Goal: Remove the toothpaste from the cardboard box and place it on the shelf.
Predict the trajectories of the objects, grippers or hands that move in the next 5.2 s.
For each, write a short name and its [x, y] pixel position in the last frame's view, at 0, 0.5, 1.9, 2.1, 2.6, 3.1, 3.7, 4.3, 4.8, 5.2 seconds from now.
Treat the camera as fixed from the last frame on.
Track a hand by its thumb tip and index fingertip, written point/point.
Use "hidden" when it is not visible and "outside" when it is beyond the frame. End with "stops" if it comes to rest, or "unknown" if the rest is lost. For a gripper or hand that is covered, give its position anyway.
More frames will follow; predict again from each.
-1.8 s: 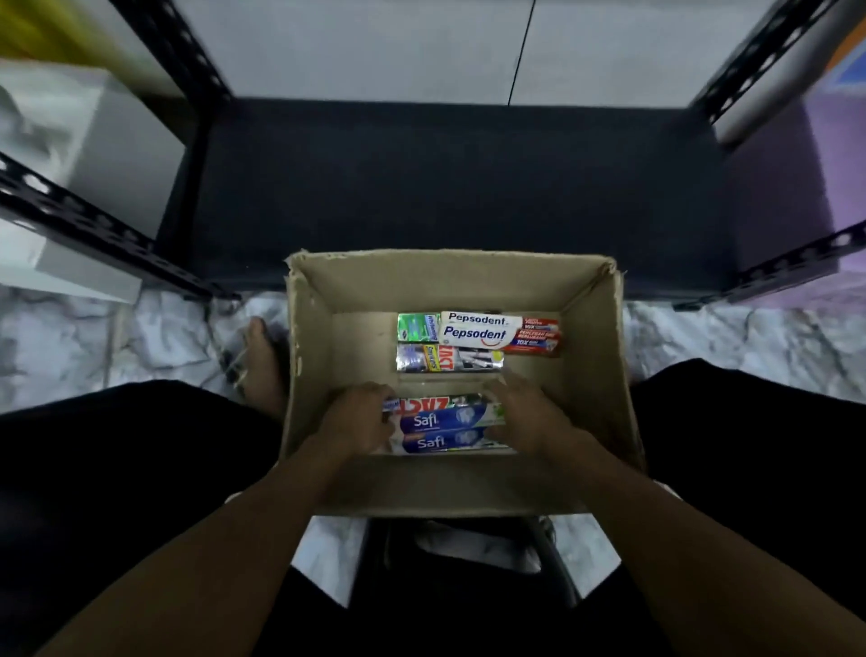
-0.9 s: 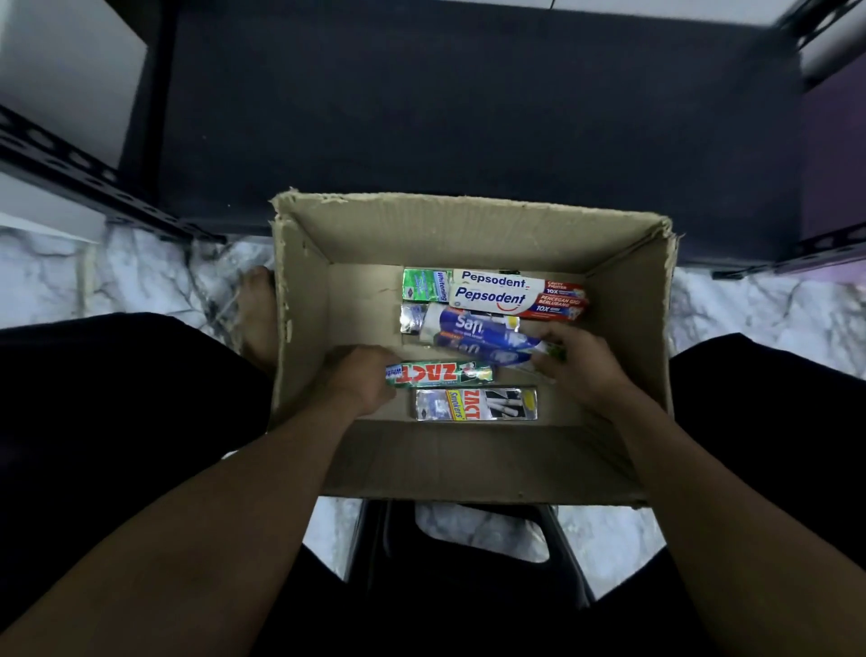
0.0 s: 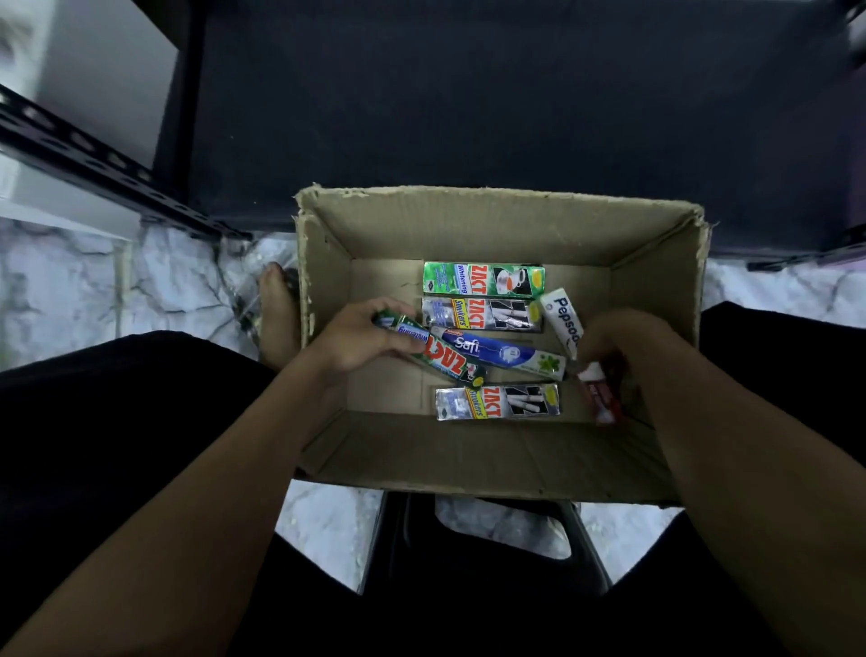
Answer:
green Zact toothpaste box: [433, 351] [429, 334] [409, 211] [403, 94] hidden hidden hidden hidden hidden hidden
left hand: [418, 352]/[415, 319] [423, 325]/[408, 281] [385, 267]/[379, 95] unknown
right hand: [582, 377]/[595, 361] [517, 306]/[533, 263] [632, 147]/[644, 109] unknown

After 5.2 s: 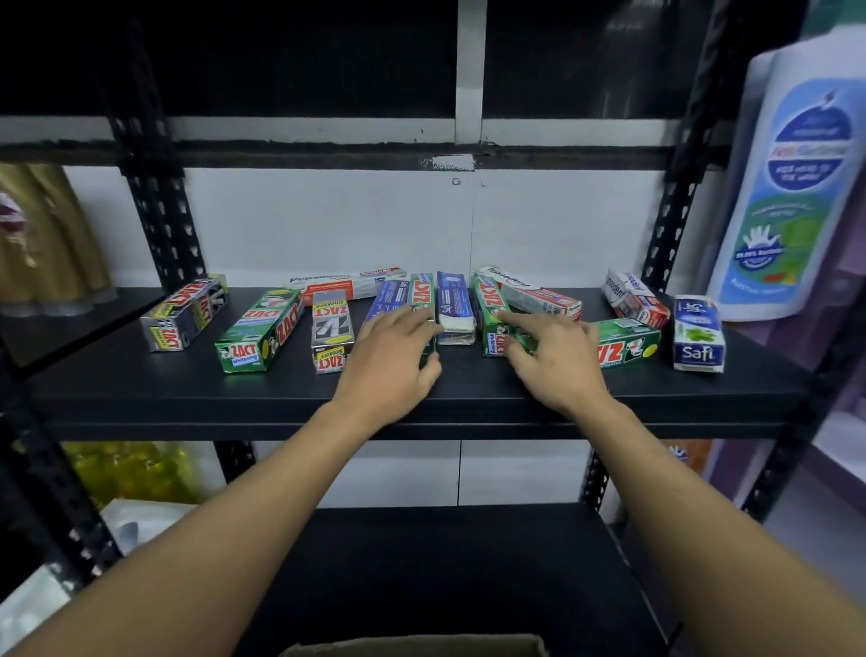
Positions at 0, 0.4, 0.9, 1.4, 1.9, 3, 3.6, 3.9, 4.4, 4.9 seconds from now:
black Zact Smokers toothpaste box: outside outside outside outside outside outside outside outside [291, 571] [61, 335]
black Zact Smokers toothpaste box: outside outside outside outside outside outside outside [399, 644] [388, 475] [360, 323]
left hand: [435, 352]/[440, 324] [450, 411]/[453, 383] outside/[414, 630] outside outside outside outside outside/[345, 654] [246, 563]/[267, 494] outside
right hand: [509, 336]/[500, 312] [503, 416]/[507, 369] outside/[449, 601] outside outside outside outside [417, 646]/[418, 619] [422, 479]/[416, 448] [419, 319]/[411, 329]

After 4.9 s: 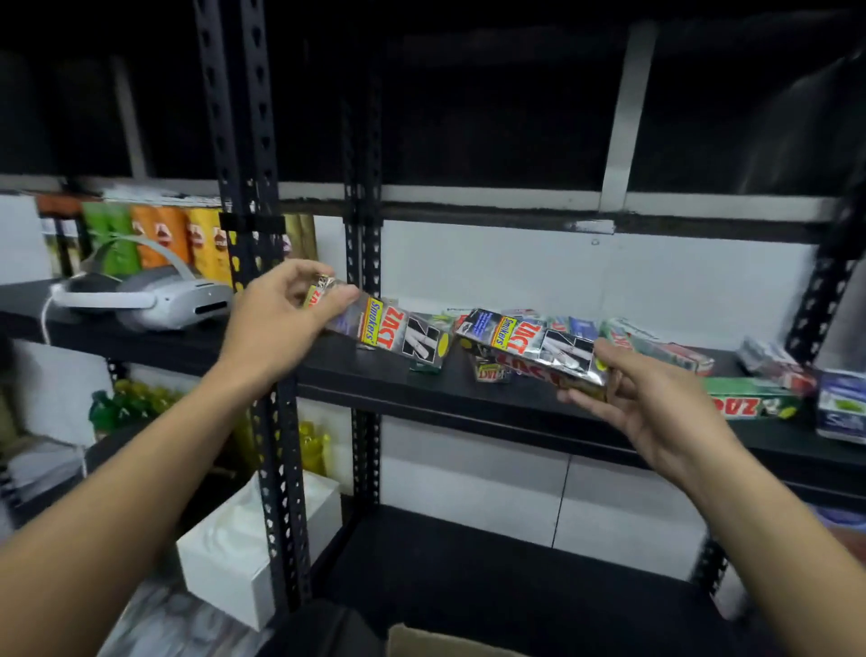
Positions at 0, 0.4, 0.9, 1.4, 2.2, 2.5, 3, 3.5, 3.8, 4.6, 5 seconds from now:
black Zact Smokers toothpaste box: [383, 325] [328, 302] [357, 346] [368, 345] [373, 345] [366, 350] stops
black Zact Smokers toothpaste box: [533, 347] [479, 318] [460, 308] [432, 304] [415, 312] stops
left hand: [355, 287]/[337, 274] [328, 288]/[301, 278] [317, 335]/[304, 318] [322, 339]/[318, 320] [334, 358]/[333, 324] [406, 396]/[411, 375] outside/[482, 633] outside outside outside outside
right hand: [594, 346]/[581, 354] [507, 313]/[504, 315] [473, 298]/[480, 298] [423, 289]/[442, 282] [419, 342]/[423, 325] [450, 396]/[452, 366] outside/[513, 626] outside outside outside outside

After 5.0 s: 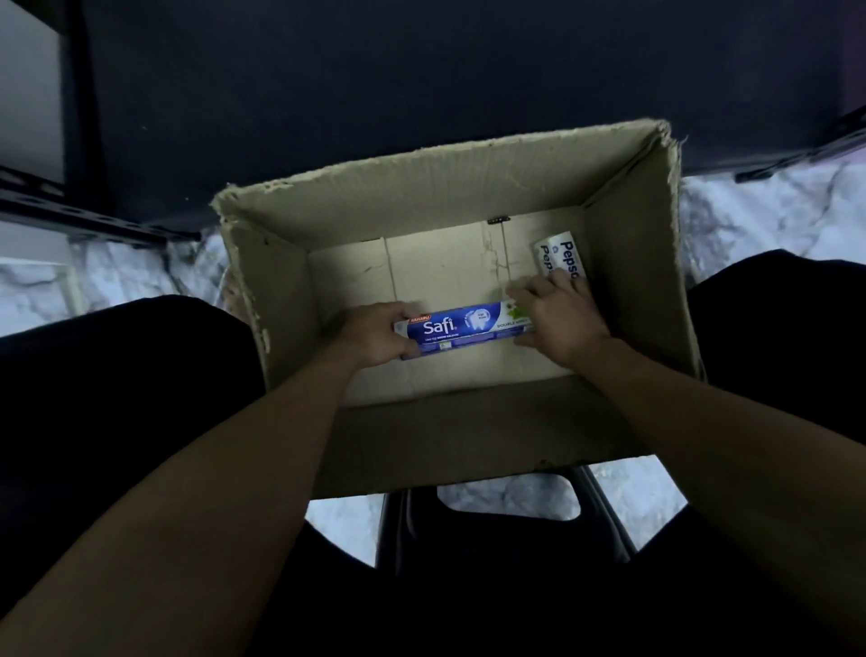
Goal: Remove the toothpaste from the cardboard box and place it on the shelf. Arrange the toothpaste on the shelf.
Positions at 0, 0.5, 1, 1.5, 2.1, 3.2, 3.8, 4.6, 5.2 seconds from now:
blue Safi toothpaste box: [461, 326] [452, 329] [473, 333] [449, 317] [415, 290] [420, 278] hidden hidden hidden
white and red Pepsodent toothpaste box: [563, 268] [563, 268] [564, 285] [560, 300] [506, 283] [577, 247] hidden hidden hidden
left hand: [420, 351]/[418, 315] [408, 330]/[410, 312] [448, 363]/[423, 325] [415, 359]/[394, 316] [416, 354]/[382, 328] [394, 343]/[394, 278] unknown
right hand: [517, 338]/[511, 287] [491, 331]/[501, 312] [553, 314]/[584, 267] [552, 306]/[565, 272] [510, 320]/[526, 308] [624, 278]/[607, 245] unknown

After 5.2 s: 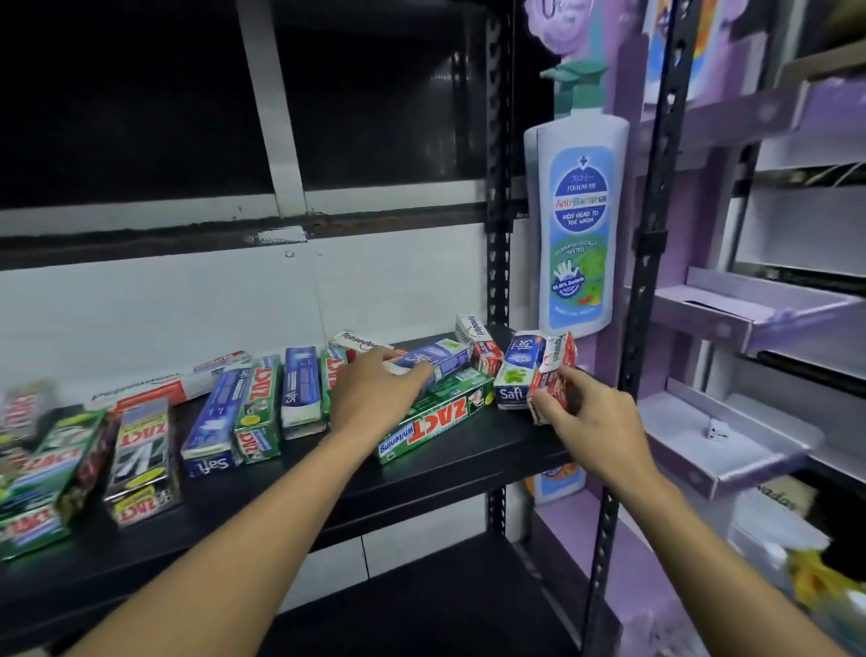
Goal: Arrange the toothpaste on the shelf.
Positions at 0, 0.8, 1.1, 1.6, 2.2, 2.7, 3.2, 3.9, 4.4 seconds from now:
white and red Pepsodent toothpaste box: [552, 375] [559, 379] [554, 380] [514, 393] stops
green Zact toothpaste box: [51, 480] [51, 480] [51, 480] [51, 480] [51, 480] [51, 480] [51, 480] [55, 435] [306, 367]
left hand: [426, 361]/[402, 351] [417, 365]/[401, 349] [422, 381]/[392, 346] [187, 446]/[169, 394] outside outside [0, 549]/outside [36, 482]/outside [307, 387]/[276, 360]
right hand: [535, 388]/[555, 367] [547, 405]/[568, 370] [516, 403]/[534, 360] [224, 447]/[241, 395] outside [21, 545]/[35, 489] [108, 542]/[136, 469] [163, 478]/[175, 432] [340, 431]/[341, 400]

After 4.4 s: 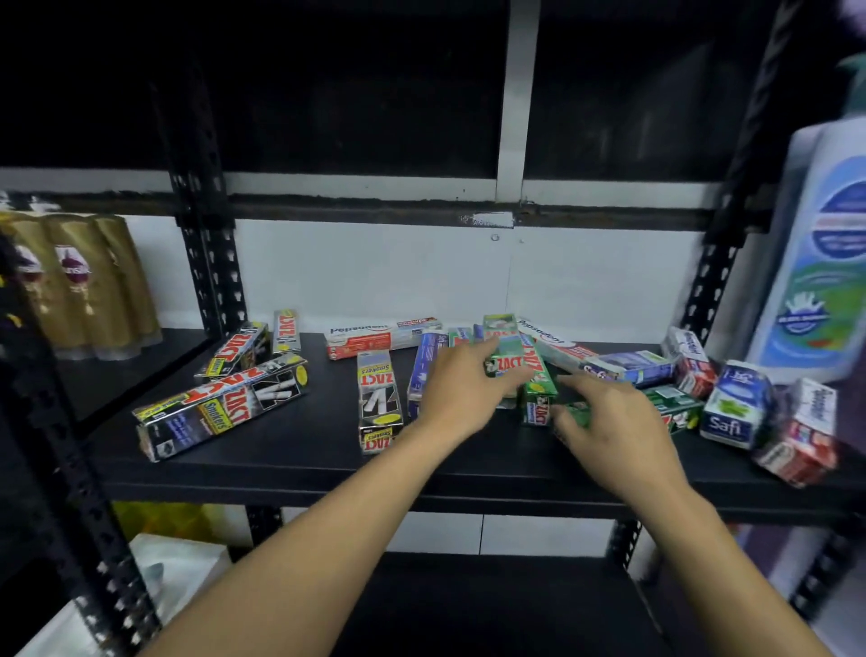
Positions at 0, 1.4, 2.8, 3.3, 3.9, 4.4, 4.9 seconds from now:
black Zact Smokers toothpaste box: [286, 331] [286, 331] [307, 336] [304, 335] [271, 331] [277, 331] [265, 332]
black Zact Smokers toothpaste box: [234, 351] [227, 360] [233, 361] [247, 366] [265, 371] stops
left hand: [534, 366]/[498, 334] [204, 359]/[198, 352] [174, 347]/[189, 359] [165, 355]/[196, 378] [175, 359]/[203, 366] stops
right hand: [557, 415]/[558, 386] [343, 370]/[355, 375] [338, 330]/[338, 343] [323, 338]/[324, 322] [301, 330]/[296, 318] [309, 330]/[302, 318] [301, 320]/[296, 313]

